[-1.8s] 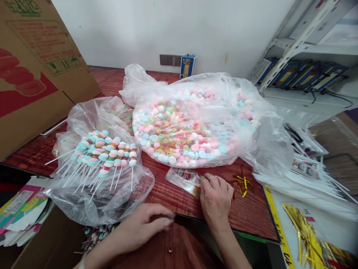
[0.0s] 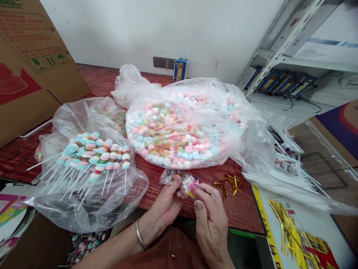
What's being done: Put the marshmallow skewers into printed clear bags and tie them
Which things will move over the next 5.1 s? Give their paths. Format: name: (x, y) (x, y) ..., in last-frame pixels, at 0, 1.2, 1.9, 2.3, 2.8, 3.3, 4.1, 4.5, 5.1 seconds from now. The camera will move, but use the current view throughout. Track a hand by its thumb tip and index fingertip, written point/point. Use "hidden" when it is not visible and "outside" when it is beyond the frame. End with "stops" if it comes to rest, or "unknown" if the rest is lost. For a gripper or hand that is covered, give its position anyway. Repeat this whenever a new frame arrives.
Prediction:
printed clear bag: (183, 184) (174, 182) (186, 183) (190, 186) (185, 181) (188, 181) stops
marshmallow skewer: (126, 159) (159, 161) (218, 206) (214, 209) (202, 201) (201, 198) (197, 193) (197, 190) (195, 188)
left hand: (181, 177)/(180, 184) (178, 175)/(176, 178) (188, 178)/(183, 180) (194, 184)/(189, 182) (197, 179)/(196, 178) (199, 178)/(197, 180) (197, 173)/(197, 180) (196, 172)/(197, 179) (194, 172)/(195, 171)
right hand: (199, 201)/(193, 190) (183, 192)/(176, 182) (249, 252)/(241, 233) (243, 251)/(237, 242) (221, 239)/(218, 251) (222, 233)/(220, 251) (214, 227)/(210, 237) (209, 223)/(203, 225) (204, 211)/(200, 219)

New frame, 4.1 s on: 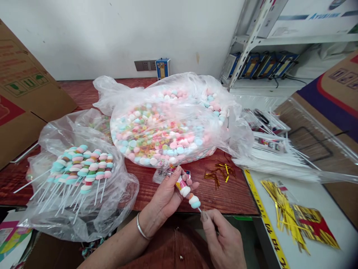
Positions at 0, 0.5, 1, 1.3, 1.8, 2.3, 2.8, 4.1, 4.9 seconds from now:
printed clear bag: (173, 175) (176, 177) (176, 176) (180, 181) (181, 179) (183, 173) (188, 173) (194, 181) (207, 171)
marshmallow skewer: (182, 187) (181, 184) (180, 182) (182, 185) (182, 180) (183, 174) (189, 175) (194, 181) (206, 172)
gold twist tie: hidden hidden hidden hidden hidden hidden hidden (212, 171) (193, 180)
left hand: (181, 167)/(183, 174) (181, 166)/(183, 173) (177, 167)/(181, 165) (183, 168)/(186, 174) (181, 166)/(184, 165) (196, 180)/(205, 186) (197, 191)/(204, 189) (176, 181)/(185, 183) (193, 178)/(195, 178)
right hand: (203, 216)/(202, 226) (198, 213)/(194, 216) (194, 203)/(192, 211) (197, 214)/(192, 203) (200, 209)/(194, 207) (196, 196)/(190, 201) (197, 196)/(194, 205) (219, 168)/(217, 172) (196, 181)/(194, 186)

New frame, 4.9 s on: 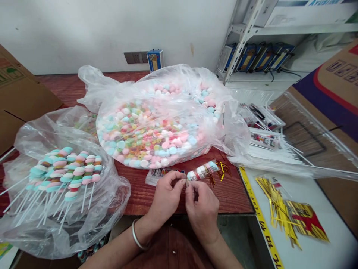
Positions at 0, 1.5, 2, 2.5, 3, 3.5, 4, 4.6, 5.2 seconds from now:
printed clear bag: (201, 172) (198, 167) (189, 207) (177, 220) (183, 214) (168, 217) outside hidden hidden
marshmallow skewer: (200, 173) (197, 168) (190, 205) (177, 220) (185, 212) (168, 217) outside hidden hidden
gold twist tie: (187, 182) (186, 179) (200, 188) (195, 209) (198, 198) hidden hidden hidden hidden
left hand: (187, 180)/(189, 180) (184, 180)/(190, 177) (181, 200)/(199, 210) (192, 211)/(205, 205) (176, 214)/(200, 222) (166, 248)/(186, 198) outside/(86, 248) (182, 202)/(182, 205) (167, 185)/(172, 183)
right hand: (189, 184)/(188, 188) (185, 179)/(185, 178) (206, 190)/(202, 195) (193, 204)/(194, 216) (200, 203)/(197, 209) (167, 219)/(163, 222) (178, 177)/(177, 177) (180, 172)/(179, 176) (178, 182)/(177, 187)

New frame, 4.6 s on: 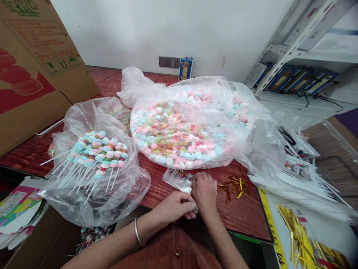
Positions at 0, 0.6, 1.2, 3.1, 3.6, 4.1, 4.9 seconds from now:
printed clear bag: (179, 179) (181, 181) (181, 186) hidden (184, 184) (185, 186) (188, 184)
marshmallow skewer: hidden hidden hidden (50, 147) (146, 182) (215, 208) (193, 205)
left hand: (200, 207)/(198, 211) (187, 187)/(191, 187) (186, 184)/(182, 176) unknown
right hand: (197, 178)/(195, 181) (196, 187)/(194, 192) (193, 192)/(190, 194) (81, 167)/(74, 173) unknown

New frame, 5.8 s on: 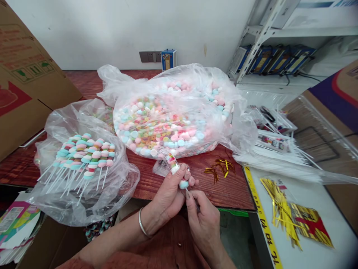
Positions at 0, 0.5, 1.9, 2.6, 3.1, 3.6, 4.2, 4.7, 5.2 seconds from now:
printed clear bag: (175, 167) (172, 168) (174, 172) (184, 170) (180, 169) (186, 168) (180, 169) (180, 167) (189, 166)
marshmallow skewer: (178, 174) (177, 178) (178, 179) (184, 170) (181, 170) (186, 170) (181, 170) (180, 167) (188, 166)
left hand: (183, 162)/(185, 167) (177, 158)/(181, 164) (167, 152)/(179, 161) (194, 168)/(198, 171) (196, 177)/(199, 168) (192, 185)/(199, 179) (190, 185)/(196, 183) (179, 174)/(180, 171) (176, 170)/(179, 171)
right hand: (190, 196)/(186, 200) (191, 201)/(188, 213) (195, 200)/(193, 213) (195, 194)/(191, 199) (195, 181)/(192, 182) (196, 183)/(192, 189) (190, 188)/(185, 192) (221, 178)/(216, 175) (219, 174)/(215, 177)

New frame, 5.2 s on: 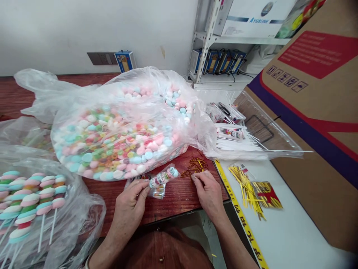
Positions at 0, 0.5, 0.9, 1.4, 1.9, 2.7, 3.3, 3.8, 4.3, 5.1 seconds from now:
printed clear bag: (163, 177) (179, 175) (177, 171) (171, 165) (172, 165) (171, 193) outside hidden hidden hidden
marshmallow skewer: (162, 178) (178, 175) (176, 171) (170, 167) (171, 167) (171, 194) outside hidden hidden hidden
gold twist tie: (189, 174) (168, 184) (166, 180) (165, 182) (165, 183) (170, 218) outside hidden hidden hidden
printed clear bag: (148, 188) (148, 188) (148, 188) (148, 188) (148, 188) (148, 188) (148, 188) (148, 188) (134, 197) (131, 200)
left hand: (149, 187)/(153, 186) (158, 186)/(165, 184) (161, 185)/(167, 178) (167, 179)/(168, 181) (164, 182)/(169, 185) (167, 201)/(187, 188) outside (115, 259)/(127, 247) (152, 204)/(154, 206) (137, 188)/(133, 194)
right hand: (194, 176)/(191, 180) (174, 183)/(170, 180) (170, 183)/(166, 179) (169, 182)/(171, 181) (169, 184)/(168, 192) (174, 213)/(178, 224) (141, 213)/(139, 220) (162, 178)/(160, 177) (160, 184)/(156, 185) (151, 189)/(154, 199)

